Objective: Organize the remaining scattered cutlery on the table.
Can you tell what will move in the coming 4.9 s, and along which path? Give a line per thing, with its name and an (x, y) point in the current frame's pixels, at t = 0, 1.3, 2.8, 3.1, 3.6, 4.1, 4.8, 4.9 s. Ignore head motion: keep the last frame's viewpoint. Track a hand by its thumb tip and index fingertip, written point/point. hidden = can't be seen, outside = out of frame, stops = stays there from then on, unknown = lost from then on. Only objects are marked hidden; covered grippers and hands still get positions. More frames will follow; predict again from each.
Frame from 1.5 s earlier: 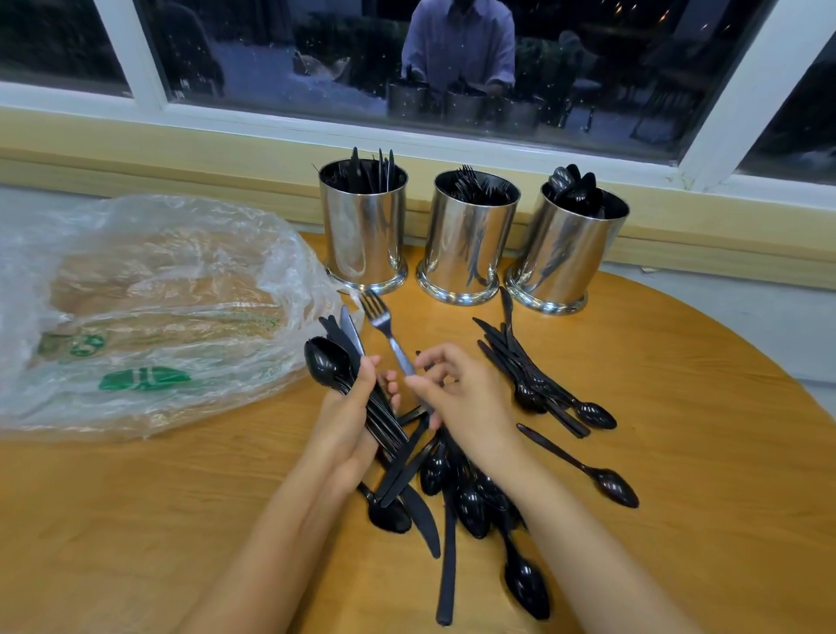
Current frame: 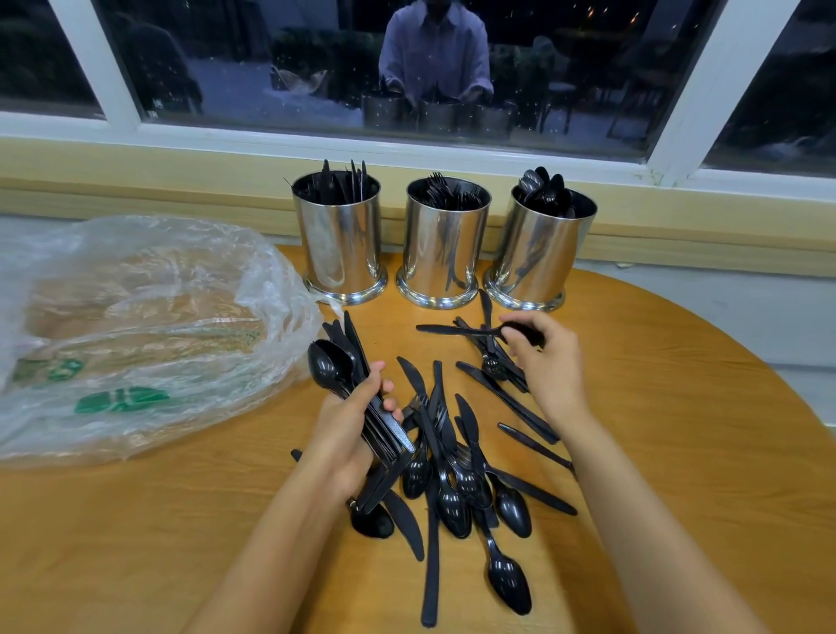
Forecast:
bunch of black plastic cutlery: (363, 390) (372, 392) (380, 399) (371, 391) (344, 387) (341, 393) (352, 393) (355, 394)
black plastic spoon: (486, 332) (372, 379) hidden hidden hidden hidden hidden hidden
black plastic spoon: (543, 395) (543, 395) (469, 302) (377, 371) hidden hidden hidden hidden
black plastic fork: hidden hidden hidden (507, 372) hidden hidden (494, 352) (500, 354)
left hand: (382, 371)/(389, 359) (411, 386)/(417, 383) (413, 372)/(415, 386) (393, 358)/(403, 374) (370, 362)/(373, 363) (372, 369)/(374, 371) (382, 372)/(385, 377) (382, 372)/(392, 374)
right hand: (509, 326)/(501, 314) (385, 345)/(381, 330) (485, 327)/(491, 317) (411, 380)/(416, 377) (446, 363)/(431, 348) (461, 329)/(450, 321) (476, 353)/(476, 354) (488, 351)/(501, 351)

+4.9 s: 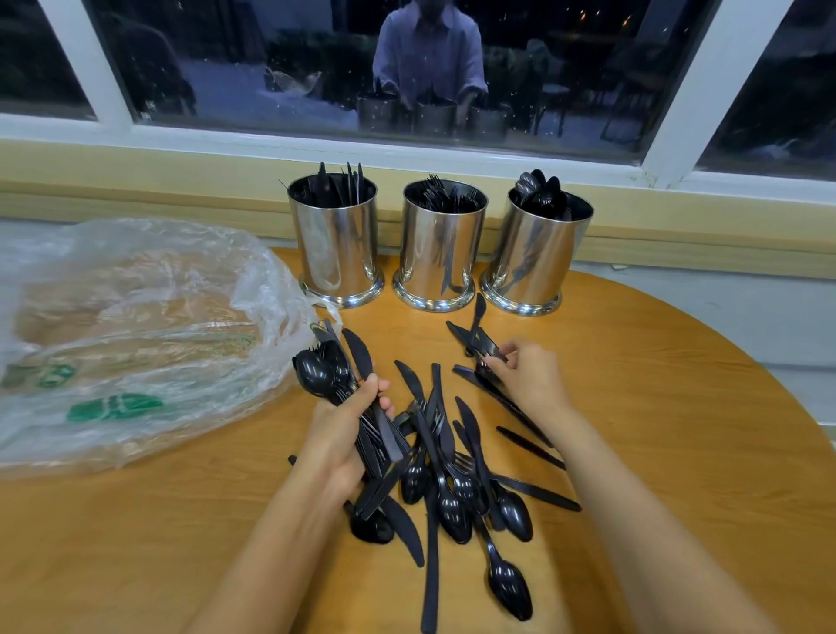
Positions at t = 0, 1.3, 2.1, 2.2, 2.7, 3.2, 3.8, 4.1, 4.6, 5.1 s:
bunch of black plastic cutlery: (353, 399) (361, 414) (369, 418) (373, 416) (355, 411) (369, 413) (370, 411) (370, 411) (376, 404) (369, 401)
black plastic knife: hidden (510, 402) (506, 344) (480, 352) hidden hidden hidden hidden hidden hidden
black plastic knife: (498, 401) (498, 401) (498, 401) (498, 401) (489, 390) (497, 377) hidden hidden hidden hidden
black plastic knife: (505, 359) (505, 359) (505, 359) (505, 359) (505, 359) (505, 359) (505, 359) (505, 359) (505, 359) (490, 381)
left hand: (380, 376)/(390, 378) (387, 385)/(386, 403) (398, 390)/(400, 404) (402, 387)/(409, 395) (383, 382)/(388, 388) (400, 386)/(404, 390) (398, 381)/(403, 383) (398, 384)/(401, 382) (405, 379)/(412, 380) (397, 374)/(405, 378)
right hand: (486, 354)/(499, 354) (470, 335)/(466, 319) (501, 355)/(512, 368) (482, 358)/(483, 374) (478, 386)/(472, 381) (498, 389)/(502, 393) (506, 380)/(508, 364) (513, 387)/(509, 379) (451, 396)/(456, 401) (509, 371)/(509, 386)

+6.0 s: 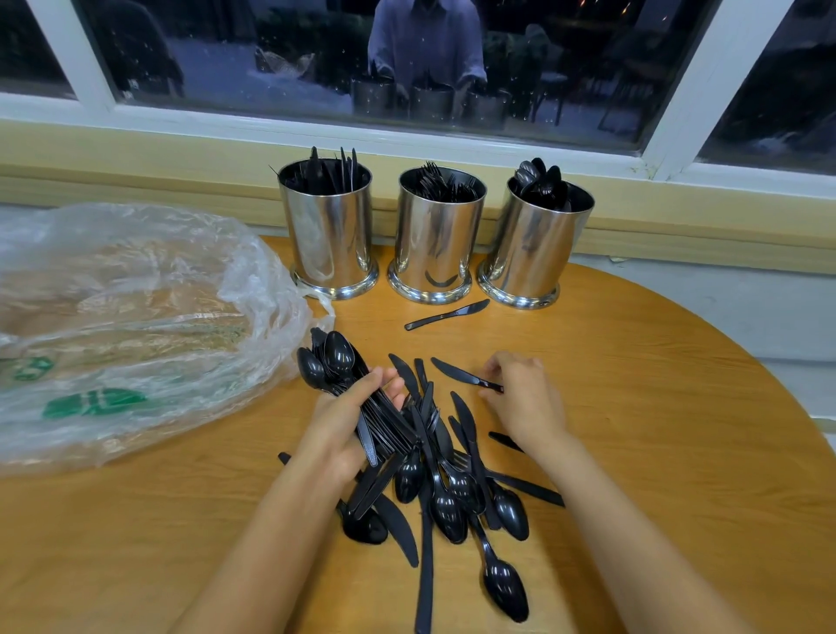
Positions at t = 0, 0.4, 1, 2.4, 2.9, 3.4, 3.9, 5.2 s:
bunch of black plastic cutlery: (359, 399) (361, 400) (325, 394) (349, 403) (329, 378) (278, 351) (267, 337) (278, 319)
black plastic knife: (477, 380) (474, 374) (429, 309) (484, 318) hidden hidden hidden hidden
black plastic knife: (447, 315) (447, 315) (446, 301) (485, 318) hidden hidden hidden hidden
bunch of black plastic knives: hidden hidden hidden hidden (387, 294) (385, 264) (330, 266) (340, 270)
left hand: (387, 374)/(390, 374) (389, 376)/(392, 376) (355, 367)/(358, 366) (381, 374)/(387, 376) (369, 357)/(375, 344) (313, 324)/(320, 315) (298, 312)/(302, 312) (312, 300)/(323, 292)
right hand: (485, 383)/(487, 362) (495, 375)/(484, 367) (424, 314)/(440, 327) (492, 327)/(491, 335) (331, 299)/(343, 312) (375, 231)/(358, 251) (271, 244)/(295, 247) (322, 236)/(307, 250)

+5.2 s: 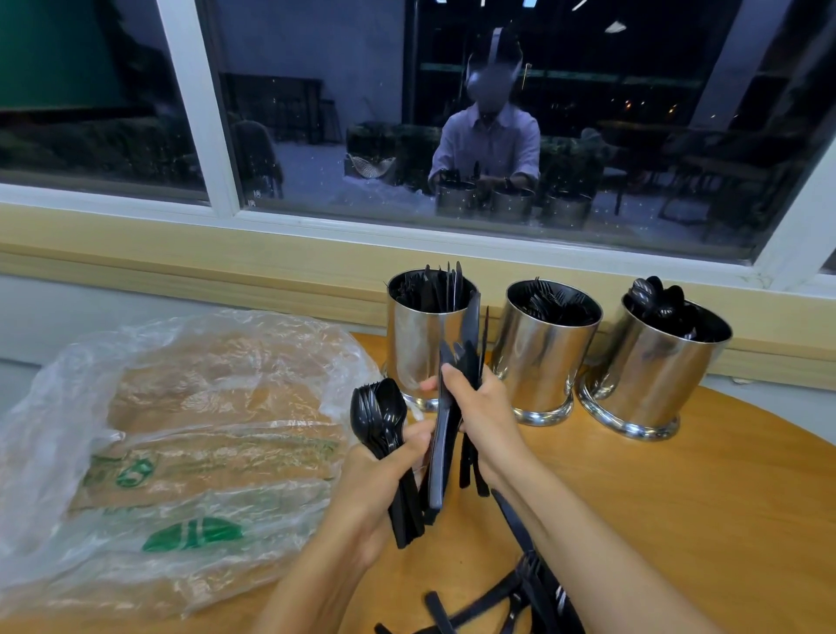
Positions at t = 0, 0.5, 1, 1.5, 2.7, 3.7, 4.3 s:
bunch of black plastic cutlery: (391, 455) (376, 438) (381, 393) (383, 396) (452, 506) (463, 481) (508, 454)
bunch of black plastic knives: (460, 403) (494, 369) (507, 189) (432, 280) stops
black plastic fork: hidden hidden hidden hidden (576, 428) (594, 476) (557, 426)
left hand: (428, 436)/(439, 426) (412, 413)/(421, 405) (414, 363)/(427, 358) (422, 367)/(431, 360) (499, 467)/(515, 470) (500, 460)/(506, 456) (530, 427)/(558, 461)
right hand: (441, 364)/(425, 379) (490, 323)/(480, 336) (492, 161)/(495, 188) (423, 267)/(444, 256) (594, 365)/(593, 375) (525, 401)/(518, 407) (555, 349)/(528, 352)

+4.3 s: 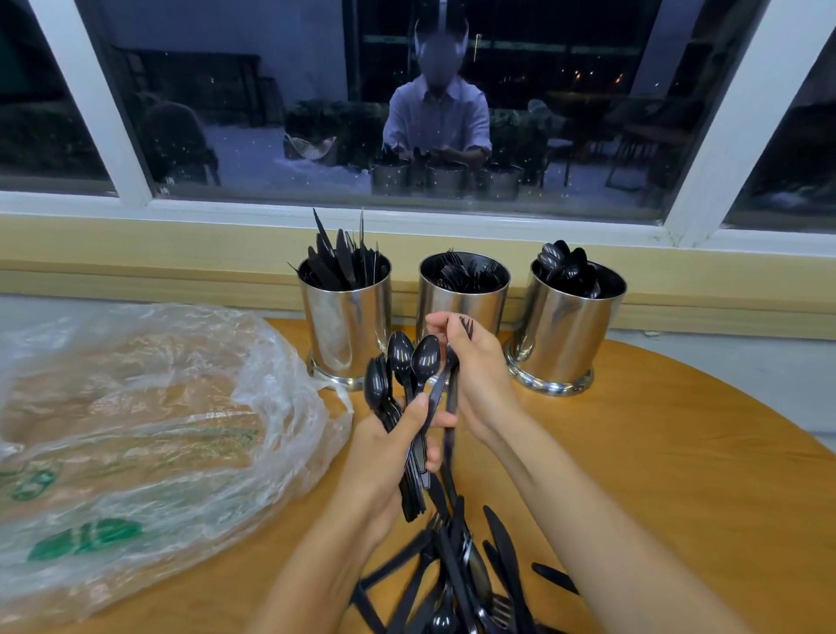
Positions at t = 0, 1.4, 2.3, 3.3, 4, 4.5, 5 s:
bunch of black plastic cutlery: (402, 421) (395, 377) (422, 411) (500, 378) (577, 276) hidden hidden
black plastic fork: (453, 390) (481, 258) hidden hidden hidden hidden hidden
black plastic spoon: hidden hidden (618, 606) (618, 606) (618, 606) (618, 606) (626, 630)
left hand: (422, 392)/(451, 423) (419, 353)/(431, 355) (453, 382)/(473, 406) (512, 417)/(503, 409) (569, 278)/(561, 273) (510, 358)/(517, 350) outside/(424, 576)
right hand: (449, 316)/(423, 321) (498, 232)/(479, 233) (429, 335)/(424, 342) (511, 326)/(508, 329) (587, 261)/(589, 289) (567, 388)/(564, 365) outside/(485, 601)

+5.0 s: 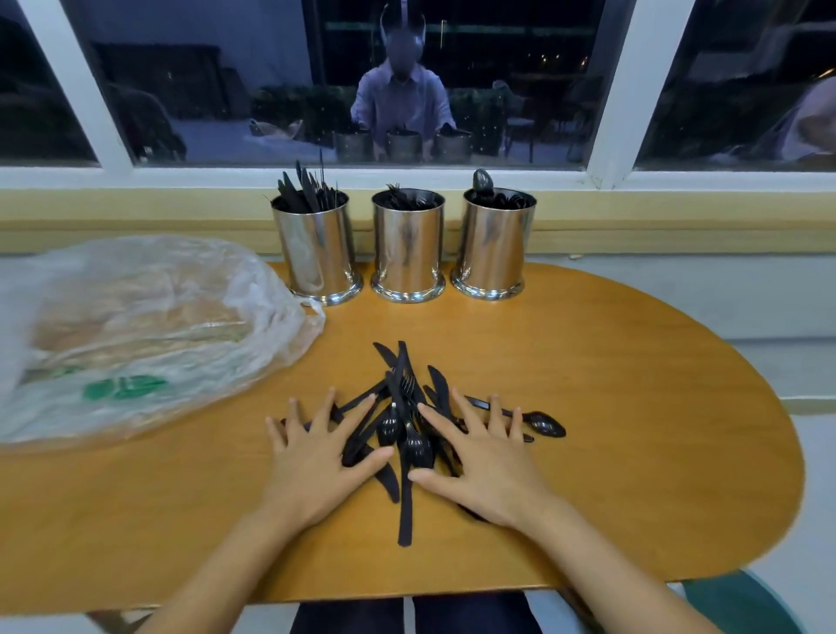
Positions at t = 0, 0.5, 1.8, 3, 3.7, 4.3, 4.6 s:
pile of black plastic cutlery: (408, 425) (426, 352) (415, 335) (400, 316) stops
black plastic spoon: (520, 417) (509, 337) (483, 326) stops
black plastic knife: hidden hidden hidden (414, 361) (386, 337) (394, 332) (405, 342)
black plastic fork: hidden hidden hidden hidden (360, 306) (380, 337) (393, 344)
left hand: (389, 448)/(377, 393) (426, 350)/(405, 327) (384, 353)/(391, 344) (384, 358)/(388, 344) (349, 321)/(340, 318) (403, 345)/(398, 353) (409, 352)/(409, 356)
right hand: (411, 473)/(419, 402) (428, 354)/(436, 326) (426, 363)/(419, 335) (421, 368)/(422, 359) (391, 306)/(388, 308) (381, 305)/(383, 307) (426, 293)/(422, 289)

